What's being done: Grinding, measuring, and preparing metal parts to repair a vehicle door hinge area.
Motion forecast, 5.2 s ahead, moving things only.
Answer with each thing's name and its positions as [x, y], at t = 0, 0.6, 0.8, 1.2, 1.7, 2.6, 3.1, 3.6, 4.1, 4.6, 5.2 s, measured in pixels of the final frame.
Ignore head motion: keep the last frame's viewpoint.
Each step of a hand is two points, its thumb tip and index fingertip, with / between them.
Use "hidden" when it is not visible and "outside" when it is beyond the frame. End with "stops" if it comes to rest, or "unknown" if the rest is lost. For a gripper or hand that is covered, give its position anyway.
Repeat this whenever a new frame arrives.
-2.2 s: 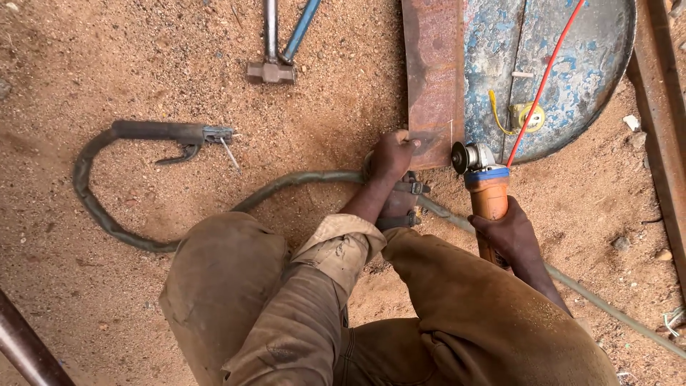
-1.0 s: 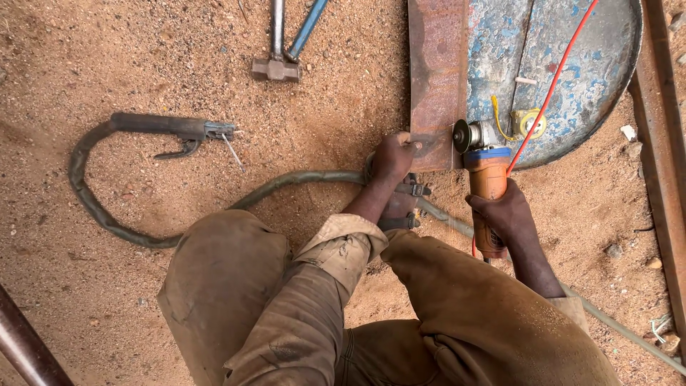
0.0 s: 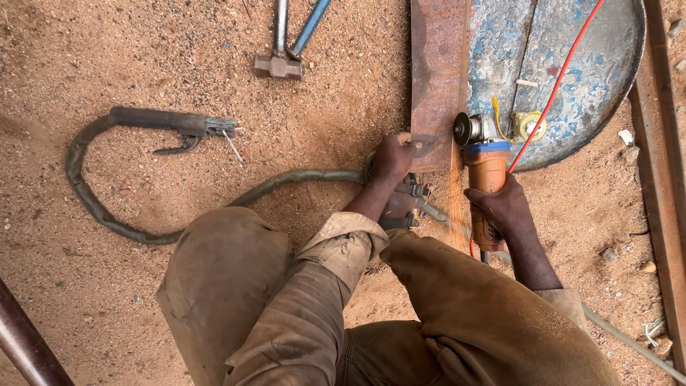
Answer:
orange angle grinder: [487, 176] [491, 175] [492, 174] [494, 180] [492, 181] [490, 179] [488, 184] [489, 190] [488, 193] [488, 200] [489, 202]
right hand: [469, 194]/[486, 183] [471, 195]/[491, 180] [472, 194]/[492, 180] [474, 199]/[495, 187] [474, 201]/[495, 190] [471, 200]/[494, 189] [470, 204]/[493, 193] [470, 211]/[494, 199] [470, 213]/[493, 202] [471, 221]/[493, 210] [471, 224]/[495, 213]

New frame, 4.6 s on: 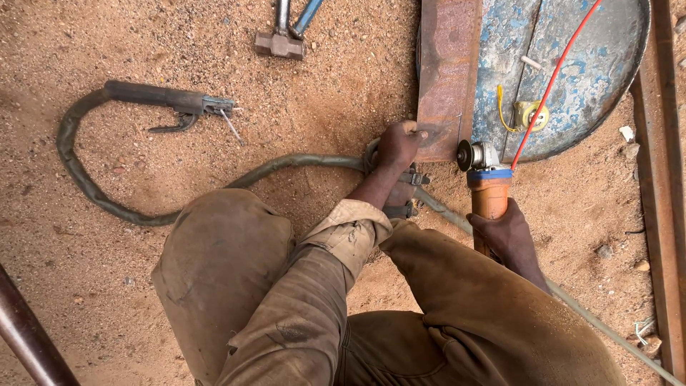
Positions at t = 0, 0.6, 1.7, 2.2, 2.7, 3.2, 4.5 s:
orange angle grinder: [489, 198] [489, 201] [489, 196] [484, 181] [481, 184] [518, 197] [499, 178]
long rusty metal plate: [448, 77] [448, 77] [433, 78] [440, 82] [435, 82] [436, 66] outside
left hand: [424, 134]/[417, 126] [425, 135]/[419, 127] [412, 140]/[409, 131] [410, 142]/[406, 128] [411, 147]/[407, 137] [402, 158]/[400, 151] [428, 174]/[427, 146]
right hand: [472, 220]/[493, 209] [472, 223]/[495, 211] [471, 217]/[488, 203] [464, 199]/[487, 186] [464, 204]/[484, 191] [509, 211]/[506, 201] [500, 179]/[484, 173]

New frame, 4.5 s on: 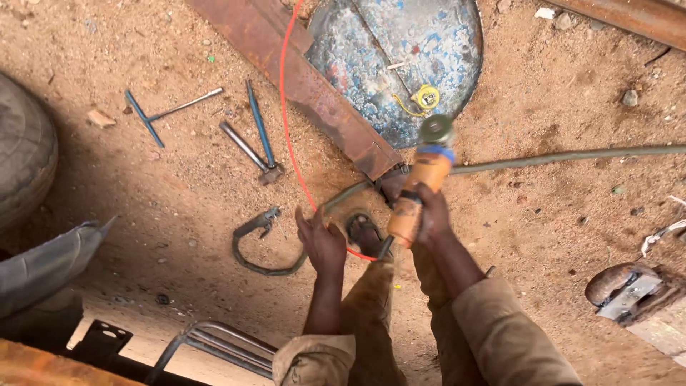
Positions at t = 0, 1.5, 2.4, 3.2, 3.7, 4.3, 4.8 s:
orange angle grinder: [423, 182] [396, 168] [399, 168] [399, 166] [402, 169] [407, 170] [410, 183]
left hand: [330, 220]/[317, 203] [390, 185]/[377, 182] [391, 183]/[375, 181] [392, 181]/[379, 185] [395, 184]/[382, 194] [398, 185]/[384, 193] [387, 192]/[383, 192]
right hand: [417, 185]/[409, 183] [388, 171]/[387, 176] [391, 170]/[389, 176] [392, 169]/[388, 177] [395, 171]/[391, 177] [398, 174]/[394, 179] [408, 177]/[402, 182]

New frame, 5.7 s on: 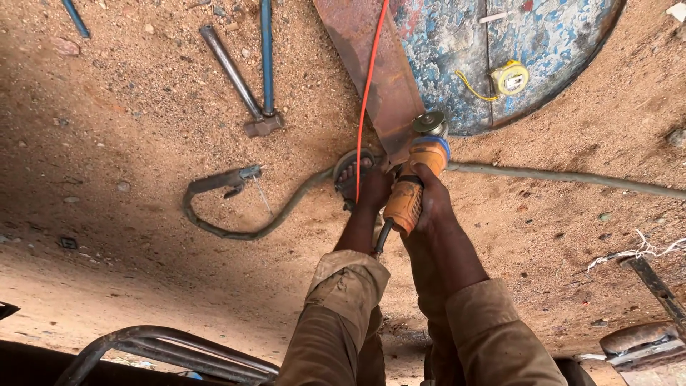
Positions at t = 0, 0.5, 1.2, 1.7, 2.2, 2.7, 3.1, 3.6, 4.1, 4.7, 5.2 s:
orange angle grinder: [419, 172] [410, 174] [400, 167] [411, 173] [425, 178] [421, 176] [427, 180] [453, 195] [504, 194] [633, 65] [582, 48]
long rusty metal plate: [375, 66] [374, 59] [367, 48] [368, 56] [369, 45] [381, 50] [384, 55] [364, 57] [364, 57] [364, 57] [371, 57]
left hand: [390, 175]/[386, 176] [396, 183]/[391, 173] [397, 164]/[399, 173] [392, 170]/[388, 161] [400, 174]/[386, 146] [398, 179]/[392, 145] [405, 178]/[394, 145] [439, 246]/[457, 215] [461, 238]/[434, 169] [416, 222]/[408, 203] [429, 151]/[425, 128]
right hand: [414, 162]/[404, 171] [412, 160]/[402, 170] [407, 156]/[397, 167] [418, 161]/[405, 168] [426, 157]/[412, 164] [419, 159]/[407, 167] [432, 158]/[414, 163] [456, 152]/[436, 157] [474, 157]/[446, 146] [584, 90]/[643, 35] [548, 55]/[586, 33]

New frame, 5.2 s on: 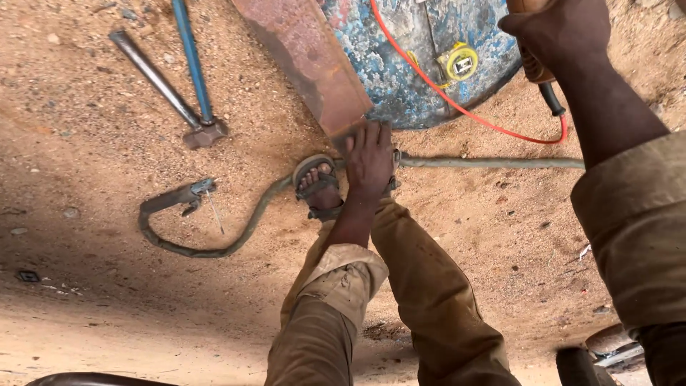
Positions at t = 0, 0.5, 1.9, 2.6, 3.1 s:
orange angle grinder: [533, 27] [494, 23] outside stops
long rusty metal plate: [307, 56] [292, 64] outside stops
small cut metal strip: hidden [394, 155] [310, 285] [330, 352] [305, 338]
left hand: [392, 148]/[385, 124] [394, 154]/[393, 144] [226, 334]/[226, 314] [229, 130]/[198, 107] [192, 174]/[181, 150]
right hand: [507, 30]/outside [478, 39]/[509, 3] [302, 295]/[315, 290] [323, 362]/[326, 349] [291, 350]/[296, 342]

